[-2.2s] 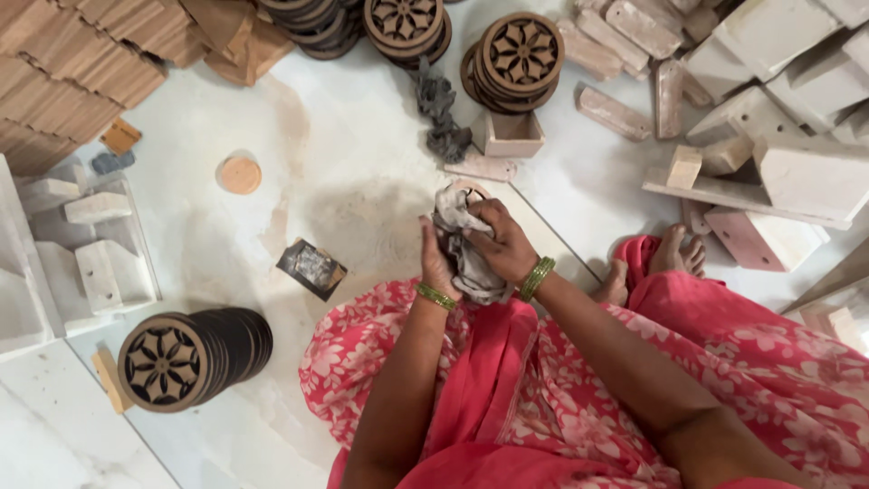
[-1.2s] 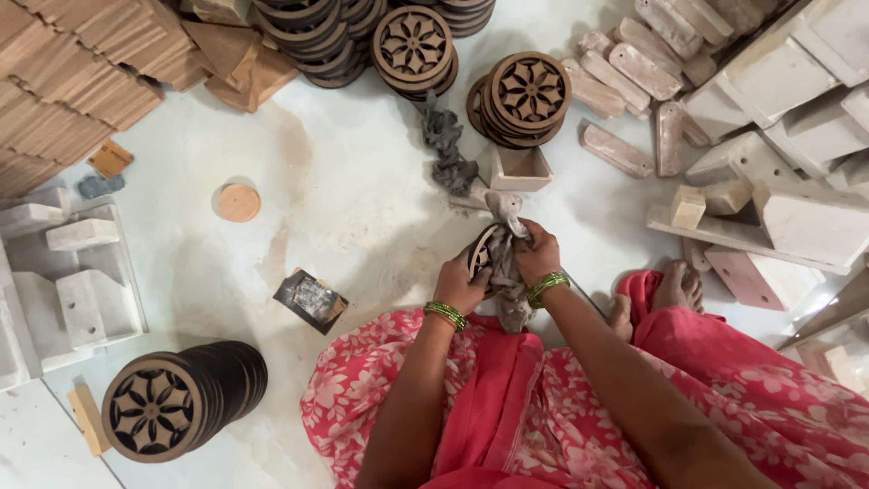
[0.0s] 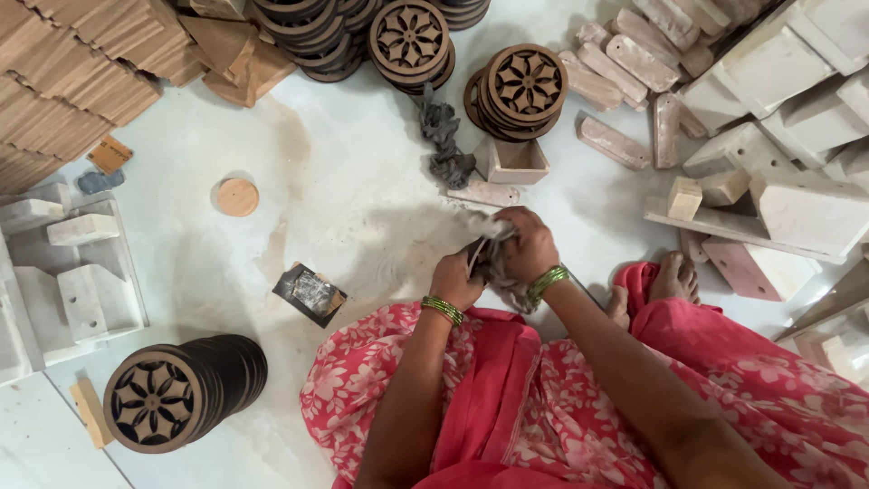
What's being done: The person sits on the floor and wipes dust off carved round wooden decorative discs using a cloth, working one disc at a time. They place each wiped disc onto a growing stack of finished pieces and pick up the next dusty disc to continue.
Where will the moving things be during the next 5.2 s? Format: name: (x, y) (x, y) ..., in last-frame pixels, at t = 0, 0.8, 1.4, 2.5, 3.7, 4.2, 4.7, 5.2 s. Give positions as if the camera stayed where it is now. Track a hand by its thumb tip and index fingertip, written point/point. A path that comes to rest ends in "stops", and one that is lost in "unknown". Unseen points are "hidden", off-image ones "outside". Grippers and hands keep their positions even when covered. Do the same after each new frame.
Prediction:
carved round wooden disc: (478, 257) (487, 249) (481, 252) (483, 255) (470, 244) (463, 249) (465, 252) (452, 244)
large grey wiping cloth: (500, 258) (513, 270) (510, 251) (498, 241) (555, 269) (556, 246) stops
small grey rag: hidden hidden hidden hidden (539, 213) (457, 239) (471, 227) (514, 244)
left hand: (483, 272)/(485, 245) (487, 266)/(483, 244) (484, 267)/(483, 253) (492, 264)/(488, 249) (472, 247)/(464, 241) (437, 235)/(442, 234) (451, 232)/(453, 235) (427, 233)/(431, 233)
right hand: (517, 236)/(504, 218) (518, 236)/(516, 219) (519, 237)/(508, 215) (512, 240)/(501, 223) (548, 222)/(552, 207) (492, 270)/(473, 255) (503, 261)/(483, 234) (536, 262)/(518, 245)

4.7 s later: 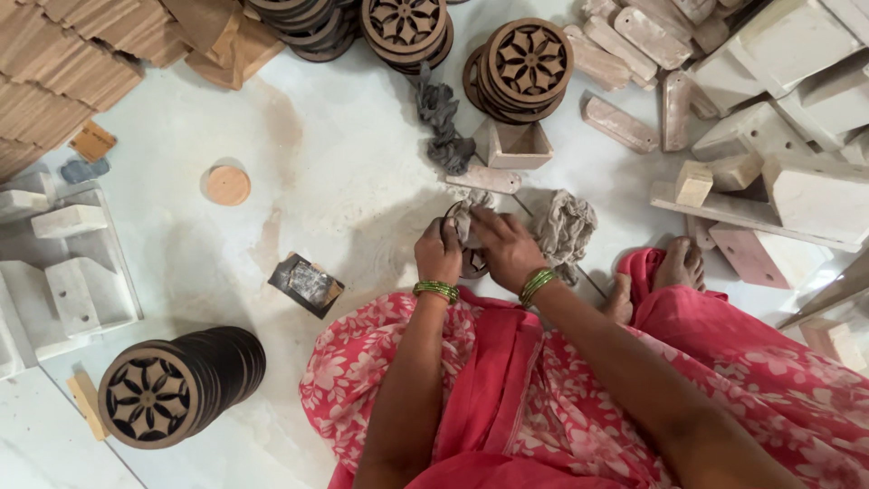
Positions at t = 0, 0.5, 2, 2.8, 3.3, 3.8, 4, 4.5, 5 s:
carved round wooden disc: (464, 239) (451, 230) (500, 272) (507, 269) (494, 265) (484, 260) (503, 270) (495, 266) (484, 260)
large grey wiping cloth: (565, 228) (565, 228) (552, 301) (546, 284) (538, 290) (526, 317) (549, 283) (538, 293) (523, 300)
small grey rag: (471, 213) (515, 230) hidden hidden hidden hidden hidden hidden hidden
left hand: (450, 219)/(453, 221) (426, 219)/(430, 219) (466, 255)/(500, 220) (477, 257)/(510, 223) (466, 256)/(494, 215) (455, 253)/(479, 216) (476, 259)/(506, 222) (464, 255)/(494, 215) (459, 249)/(480, 214)
right hand: (504, 247)/(483, 221) (538, 248)/(519, 231) (508, 266)/(502, 249) (521, 257)/(528, 242) (521, 255)/(522, 241) (507, 289)/(505, 272) (527, 257)/(530, 243) (517, 264)/(519, 247) (509, 282)/(507, 269)

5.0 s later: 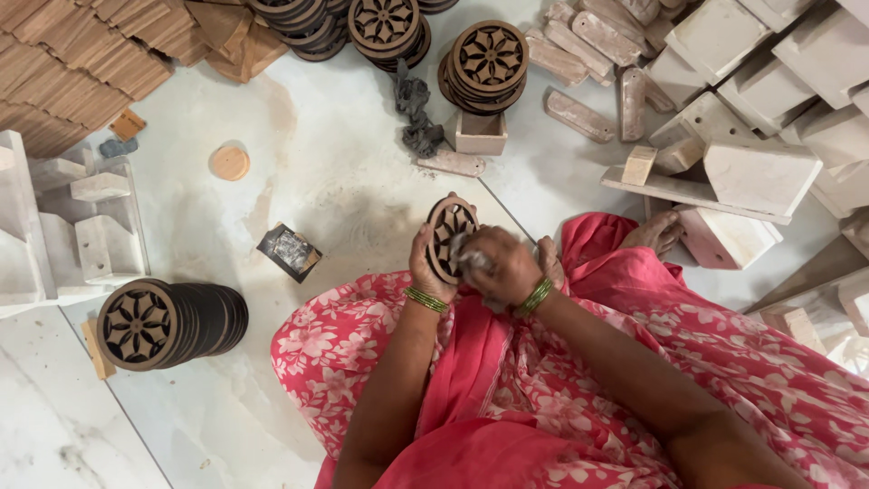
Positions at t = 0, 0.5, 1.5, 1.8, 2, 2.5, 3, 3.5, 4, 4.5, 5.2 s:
carved round wooden disc: (452, 239) (455, 239) (453, 233) (472, 255) (473, 252) (459, 259) (474, 238) (472, 240) (474, 243) (477, 246) (462, 242)
large grey wiping cloth: (472, 265) (468, 282) (531, 220) (486, 249) (491, 253) (482, 243) (494, 243) (492, 245) (484, 232) (497, 238) (471, 207)
left hand: (426, 225)/(453, 199) (428, 227)/(457, 201) (441, 225)/(444, 214) (475, 258)/(476, 237) (471, 265)/(474, 238) (478, 266)/(463, 260) (470, 257)/(470, 235) (469, 257)/(468, 238) (472, 262)/(473, 260) (473, 260)/(471, 250) (480, 245)/(483, 228)
right hand: (473, 259)/(469, 245) (473, 266)/(466, 253) (526, 206)/(541, 183) (492, 236)/(493, 205) (490, 232)/(481, 213) (479, 245)/(468, 223) (504, 210)/(501, 202) (499, 217)/(499, 201) (473, 241)/(465, 223) (488, 189)/(488, 197) (454, 189)/(468, 183)

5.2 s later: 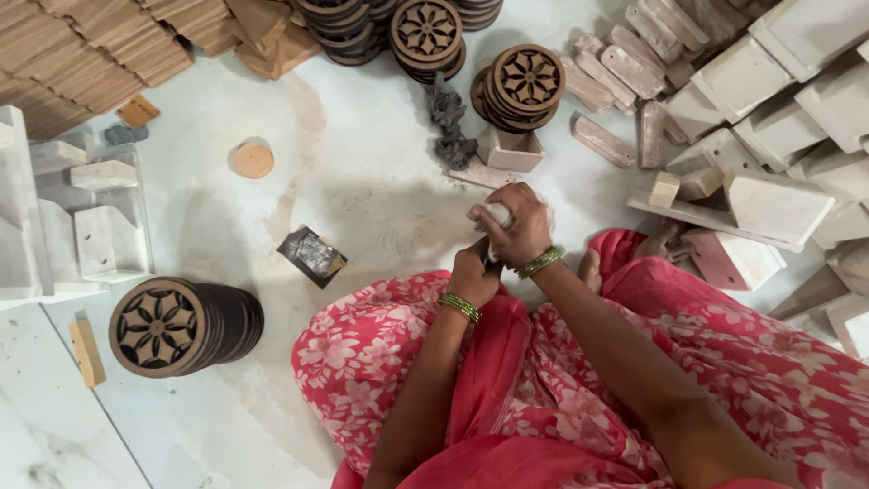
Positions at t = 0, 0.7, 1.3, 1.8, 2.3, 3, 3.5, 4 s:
carved round wooden disc: (489, 254) (151, 313) (158, 313) (167, 306) (156, 329) stops
carved round wooden disc: (527, 77) (527, 77) (527, 77) (527, 77) (527, 77) (536, 81) (530, 76) (407, 171)
large grey wiping cloth: (497, 220) (545, 203) (603, 197) (545, 143) (643, 103) (555, 91) (561, 69) (466, 160)
left hand: (500, 258)/(503, 241) (197, 315)/(160, 278) (248, 301)/(133, 266) (240, 309)/(156, 264) (253, 286)/(144, 254) (436, 227)/(404, 178) (444, 222)/(415, 171) (404, 209)/(402, 157)
right hand: (482, 202)/(495, 197) (573, 137)/(568, 142) (640, 115)/(634, 113) (601, 38)/(584, 37) (666, 29)/(684, 5) (517, 114)/(554, 52) (524, 115)/(560, 55) (428, 218)/(437, 145)

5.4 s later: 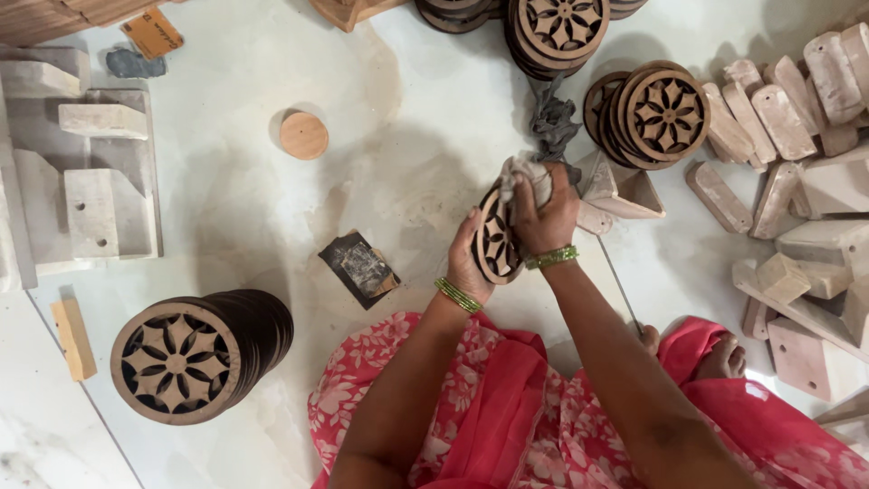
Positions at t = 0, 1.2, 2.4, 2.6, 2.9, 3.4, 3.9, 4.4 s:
carved round wooden disc: (498, 234) (487, 218) (507, 268) (516, 251) (521, 240) stops
large grey wiping cloth: (530, 187) (576, 196) (538, 247) (545, 231) (537, 248) (545, 227) (543, 252) (551, 227)
left hand: (470, 209)/(503, 188) (468, 205)/(495, 186) (508, 278)/(511, 256) (504, 268)/(520, 241) (509, 257)/(522, 228) (509, 268)/(514, 246) (517, 258)/(522, 234) (514, 262)/(521, 240)
right hand: (513, 187)/(527, 183) (618, 149)/(607, 140) (519, 224)/(536, 218) (528, 207)/(543, 208) (541, 195)/(546, 196) (533, 203)/(547, 200) (549, 195)/(562, 196) (542, 200)/(555, 194)

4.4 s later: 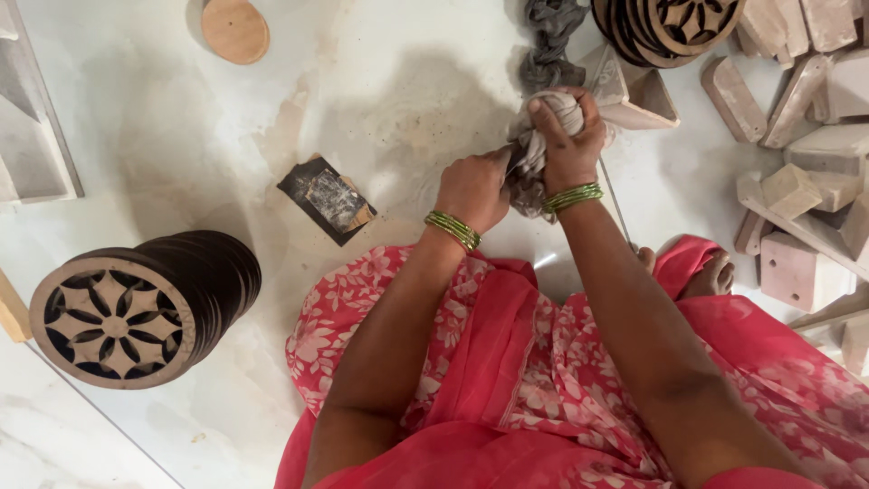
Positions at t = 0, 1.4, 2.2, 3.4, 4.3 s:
carved round wooden disc: (515, 159) (534, 160) (537, 164) (520, 162) (526, 154)
large grey wiping cloth: (543, 143) (543, 174) (544, 176) (544, 151) (541, 159)
left hand: (502, 184)/(509, 159) (517, 177)/(517, 160) (525, 180)/(526, 158) (508, 184)/(518, 157) (515, 174)/(515, 152)
right hand: (535, 110)/(550, 103) (568, 99)/(569, 100) (576, 108)/(571, 110) (542, 116)/(549, 118) (563, 104)/(557, 107)

